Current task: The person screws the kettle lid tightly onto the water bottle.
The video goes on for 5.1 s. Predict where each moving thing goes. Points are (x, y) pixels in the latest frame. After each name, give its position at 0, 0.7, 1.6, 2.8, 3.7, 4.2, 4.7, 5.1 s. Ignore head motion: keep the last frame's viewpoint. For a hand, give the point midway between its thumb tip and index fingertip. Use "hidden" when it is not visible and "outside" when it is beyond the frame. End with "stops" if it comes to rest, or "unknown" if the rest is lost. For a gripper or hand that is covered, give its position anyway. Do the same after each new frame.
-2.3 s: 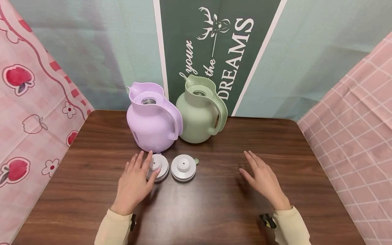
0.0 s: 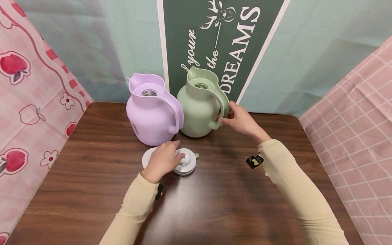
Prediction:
green thermos kettle: (201, 105) (205, 108) (218, 119) (230, 131) (234, 136) stops
left hand: (185, 149) (190, 144) (198, 138) (210, 139) (212, 142) (213, 143) stops
right hand: (226, 116) (230, 120) (243, 138) (253, 158) (251, 165) (250, 169) stops

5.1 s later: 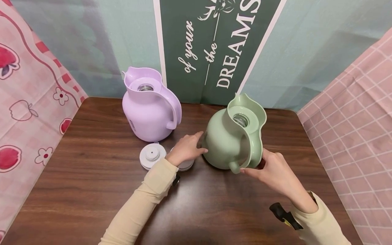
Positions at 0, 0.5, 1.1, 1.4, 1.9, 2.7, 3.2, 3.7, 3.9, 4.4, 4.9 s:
green and white kettle lid: (185, 161) (185, 161) (185, 158) (185, 158) (185, 158) (188, 154) (190, 142) (193, 122) (198, 115) (211, 102) (233, 89)
left hand: (209, 141) (198, 150) (193, 157) (192, 159) (191, 159) (194, 153) (191, 141) (194, 120) (198, 112) (212, 98) (236, 86)

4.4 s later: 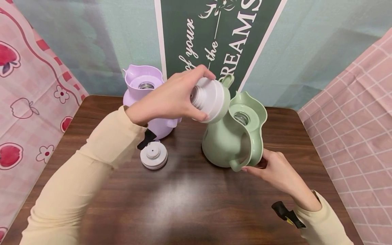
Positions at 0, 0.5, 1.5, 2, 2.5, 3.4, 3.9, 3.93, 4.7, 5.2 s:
green and white kettle lid: (213, 100) (235, 88) (252, 93) (253, 100) (251, 102) (255, 107) stops
left hand: (214, 97) (237, 85) (252, 88) (253, 96) (252, 97) (257, 103) (259, 106) (259, 106) (263, 104) (260, 105)

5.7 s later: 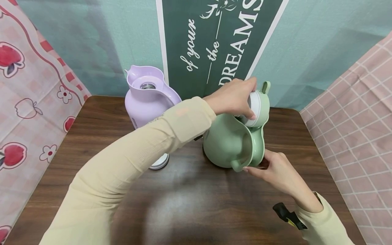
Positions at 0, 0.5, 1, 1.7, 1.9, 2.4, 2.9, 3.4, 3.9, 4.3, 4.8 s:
left hand: (259, 105) (256, 105) (254, 107) (254, 103) (254, 103) (254, 104) (259, 101) (258, 103) (252, 102) (250, 105) (253, 98)

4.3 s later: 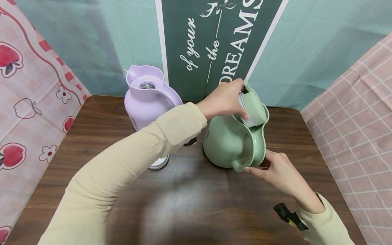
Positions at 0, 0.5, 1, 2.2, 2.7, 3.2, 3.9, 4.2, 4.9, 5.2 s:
left hand: (251, 104) (254, 97) (260, 94) (249, 102) (257, 104) (256, 105) (255, 106) (254, 106) (253, 108) (251, 105)

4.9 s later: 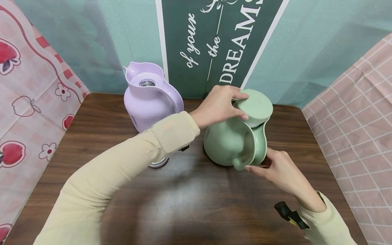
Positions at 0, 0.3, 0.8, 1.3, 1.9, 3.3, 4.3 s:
left hand: (254, 106) (253, 103) (255, 105) (255, 104) (254, 104) (234, 115) (243, 106)

